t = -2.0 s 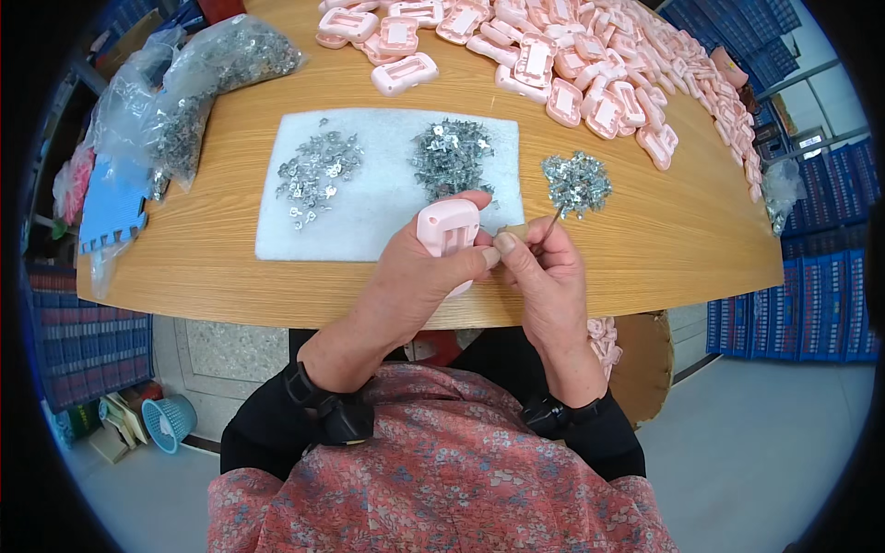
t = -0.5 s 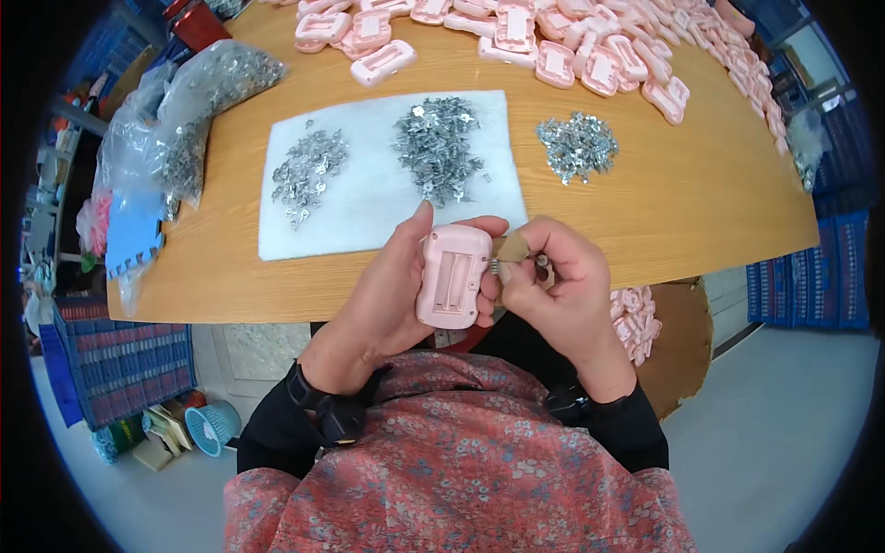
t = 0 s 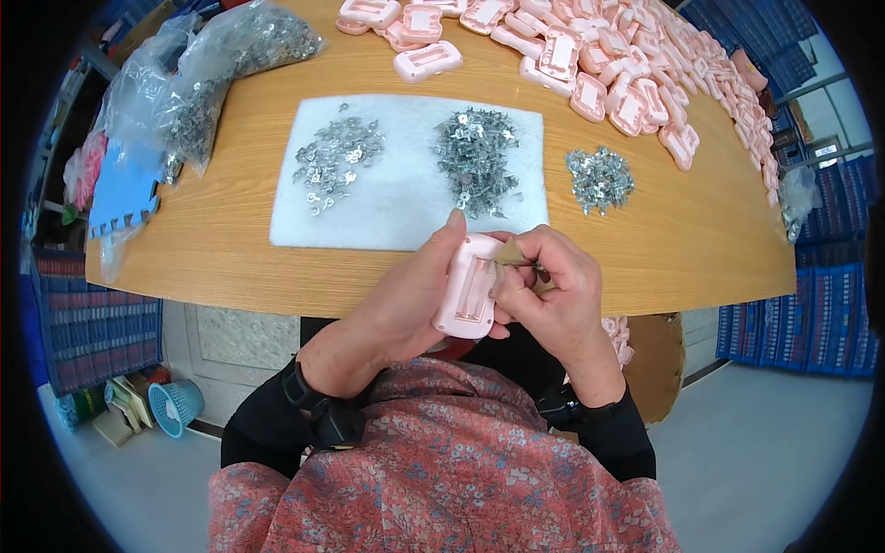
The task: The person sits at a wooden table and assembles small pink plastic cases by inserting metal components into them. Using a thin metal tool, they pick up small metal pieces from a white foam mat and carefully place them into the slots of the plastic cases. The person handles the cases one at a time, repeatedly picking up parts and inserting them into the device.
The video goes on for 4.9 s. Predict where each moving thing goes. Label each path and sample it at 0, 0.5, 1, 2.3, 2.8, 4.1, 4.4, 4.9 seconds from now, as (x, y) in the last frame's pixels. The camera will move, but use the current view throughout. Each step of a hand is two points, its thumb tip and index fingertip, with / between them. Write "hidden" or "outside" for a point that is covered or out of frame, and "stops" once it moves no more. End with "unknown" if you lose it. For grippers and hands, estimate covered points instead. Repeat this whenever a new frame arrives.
pink plastic case: (470, 286) (477, 221) (475, 297) (487, 286) (487, 283) (481, 263) (485, 262) (498, 273)
thin metal tool: (536, 268) (545, 251) (555, 300) (552, 248) (565, 254) (543, 236) (540, 254) (531, 245)
small metal contact piece: (494, 267) (509, 289) (512, 319) (509, 266) hidden hidden hidden hidden
left hand: (451, 213)/(515, 250) (419, 157)/(501, 162) (503, 254)/(522, 238) (482, 235)/(518, 241) (486, 252)/(513, 244) (473, 216)/(509, 219) (476, 214)/(504, 212) (504, 243)/(507, 218)
right hand: (504, 268)/(510, 254) (515, 286)/(509, 283) (524, 321)/(518, 302) (526, 265)/(520, 260) (528, 266)/(524, 259) (552, 250)/(546, 250) (525, 266)/(536, 254) (517, 257)/(531, 255)

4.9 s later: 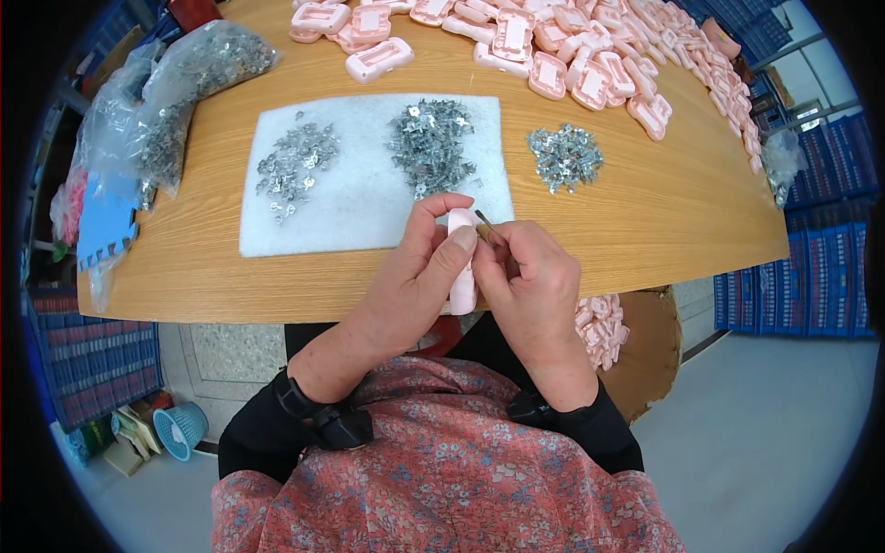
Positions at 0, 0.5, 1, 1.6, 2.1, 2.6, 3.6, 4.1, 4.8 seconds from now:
pink plastic case: (462, 263) (429, 221) (436, 225) (442, 275) (455, 284) (463, 288) (406, 276) (341, 281) (319, 257)
thin metal tool: (494, 231) (536, 229) (515, 223) (485, 235) (501, 203) (512, 225) (546, 197) (388, 171) (376, 142)
small metal contact piece: hidden (488, 235) (476, 252) (457, 246) hidden hidden hidden hidden hidden
left hand: (463, 231)/(467, 206) (469, 239)/(457, 185) (469, 253)/(470, 199) (428, 211)/(484, 250) (442, 221)/(488, 247) (456, 261)/(474, 227) (401, 239)/(431, 217) (305, 237)/(353, 222) (282, 220)/(339, 195)
right hand: (480, 245)/(494, 240) (494, 241)/(510, 249) (489, 256)/(496, 253) (472, 253)/(479, 235) (483, 247)/(483, 235) (486, 248)/(482, 248) (517, 216)/(526, 214) (381, 181)/(380, 172) (352, 181)/(372, 184)

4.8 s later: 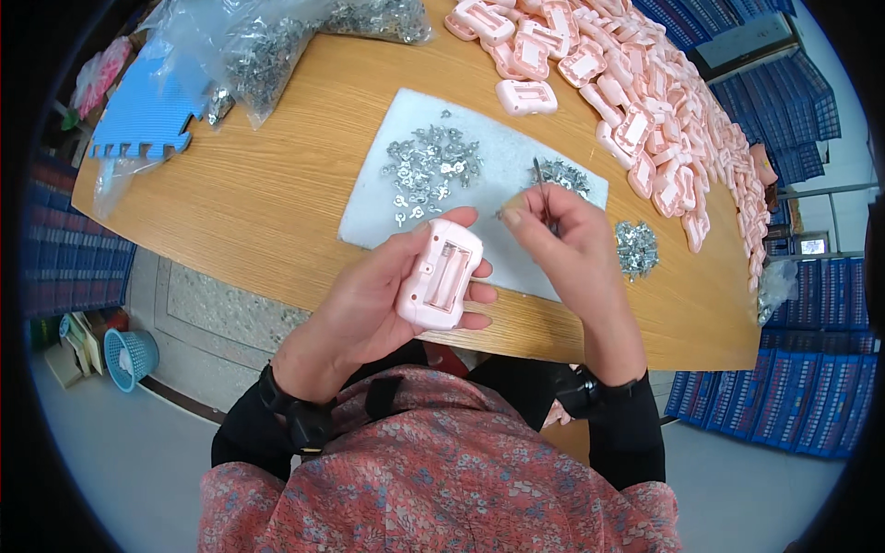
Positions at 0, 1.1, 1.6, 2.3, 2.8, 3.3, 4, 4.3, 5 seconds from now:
pink plastic case: (440, 274) (483, 310) (497, 316) (469, 311) (537, 284) (540, 328) (548, 311) (535, 300) (525, 303)
thin metal tool: (543, 194) (554, 251) (568, 257) (549, 269) (583, 304) (619, 299) (648, 295) (612, 298) (576, 278)
small metal contact piece: hidden hidden hidden hidden hidden hidden (632, 282) (579, 301) (554, 286)
left hand: (420, 222)/(472, 217) (478, 265)/(496, 244) (489, 293)/(515, 256) (499, 278)/(522, 289) (512, 255)/(523, 238) (558, 301)/(557, 293) (563, 278)/(571, 276) (542, 250)/(566, 262) (531, 252)/(554, 265)
right hand: (508, 218)/(519, 227) (517, 272)/(517, 272) (534, 278)/(522, 278) (509, 292)/(513, 282) (543, 326)/(567, 283) (623, 307)/(625, 293) (634, 292)/(633, 301) (593, 314)/(598, 304) (569, 299)/(577, 289)

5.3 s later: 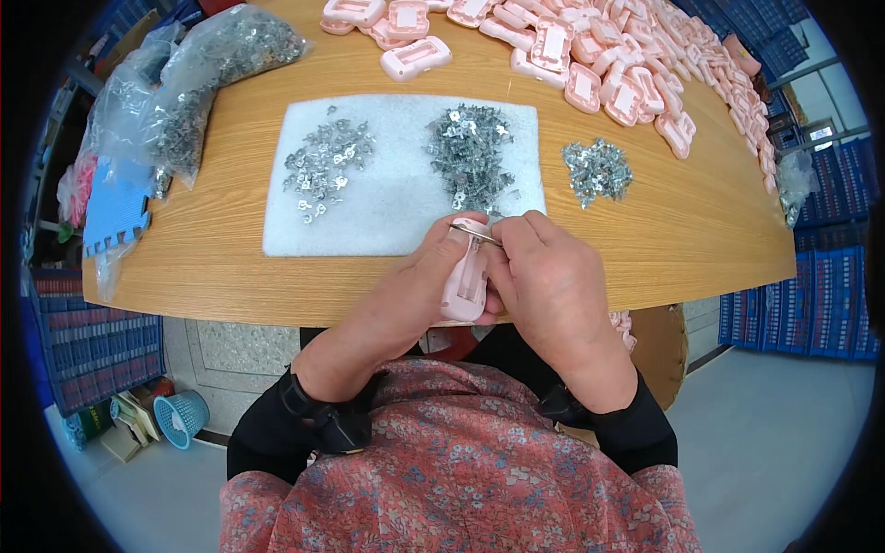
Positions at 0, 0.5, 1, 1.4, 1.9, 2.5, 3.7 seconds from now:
pink plastic case: (466, 272) (466, 276) (480, 295) (439, 268) (426, 277) (431, 272) (630, 334)
thin metal tool: (477, 235) (514, 218) (523, 230) (530, 232) (529, 229) (513, 256) hidden
left hand: (454, 221)/(487, 224) (454, 224)/(487, 224) (470, 271)/(489, 240) (447, 238)/(489, 235) (435, 243)/(479, 244) (444, 239)/(490, 237) (513, 216)/(513, 209)
right hand: (494, 252)/(508, 243) (496, 243)/(501, 228) (493, 259)/(503, 257) (497, 257)/(495, 224) (484, 256)/(491, 250) (489, 279)/(481, 265) (646, 325)/(637, 318)

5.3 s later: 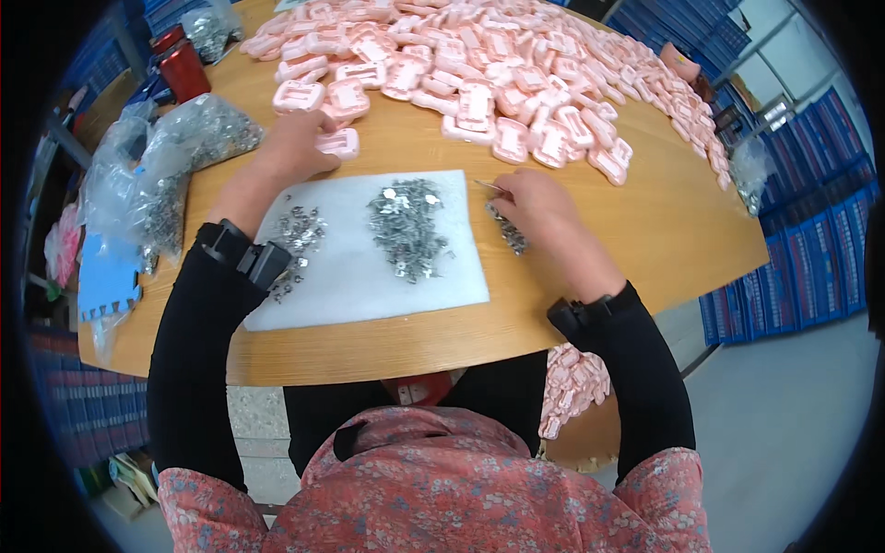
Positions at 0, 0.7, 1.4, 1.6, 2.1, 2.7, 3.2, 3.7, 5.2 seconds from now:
pink plastic case: (336, 144) (340, 143) (400, 287) (421, 283) (418, 279) (423, 306) (412, 292) (424, 329) (438, 327)
thin metal tool: (491, 187) (506, 222) (525, 270) (509, 288) (498, 284) (506, 280) (468, 289) hidden (483, 281)
small metal contact piece: hidden hidden (495, 285) (469, 297) (459, 307) (468, 291) (444, 323) (470, 328) hidden
left hand: (328, 160)/(326, 130) (335, 168)/(338, 131) (421, 300)/(421, 273) (456, 308)/(441, 272) (446, 303)/(437, 265) (396, 269)/(442, 254) (369, 253)/(420, 243) (430, 313)/(456, 282) (425, 296)/(447, 278)
right hand: (501, 203)/(504, 197) (511, 233)/(521, 234) (497, 288)/(503, 285) (477, 306)/(491, 305) (476, 309)/(484, 309) (485, 297)/(485, 295) (451, 321)/(447, 325) (483, 330)/(479, 316) (459, 299)/(458, 297)

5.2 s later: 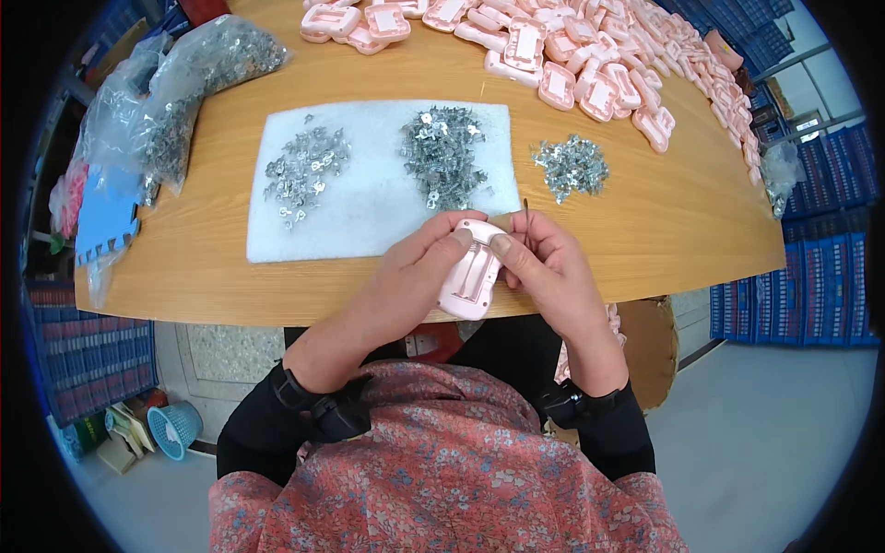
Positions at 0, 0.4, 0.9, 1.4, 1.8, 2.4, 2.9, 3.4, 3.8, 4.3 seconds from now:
pink plastic case: (473, 270) (477, 284) (431, 251) (466, 243) (436, 311) (337, 288) (340, 293) (320, 267) stops
thin metal tool: (527, 224) (527, 232) (508, 253) (507, 282) (507, 309) (347, 147) (373, 159) (386, 176) (391, 171) (382, 182)
left hand: (460, 233)/(483, 218) (464, 255)/(485, 230) (442, 216)/(481, 226) (457, 224)/(474, 208) (447, 272)/(476, 243) (326, 256)/(384, 241) (323, 257)/(395, 252) (323, 244)/(348, 209) unknown
right hand: (498, 241)/(495, 239) (498, 251)/(501, 251) (489, 265)/(478, 244) (466, 297)/(483, 251) (475, 313)/(465, 283) (361, 157)/(359, 145) (381, 171)/(383, 160) (380, 195)/(391, 183) (396, 179)/(394, 169) (396, 192)/(396, 185)

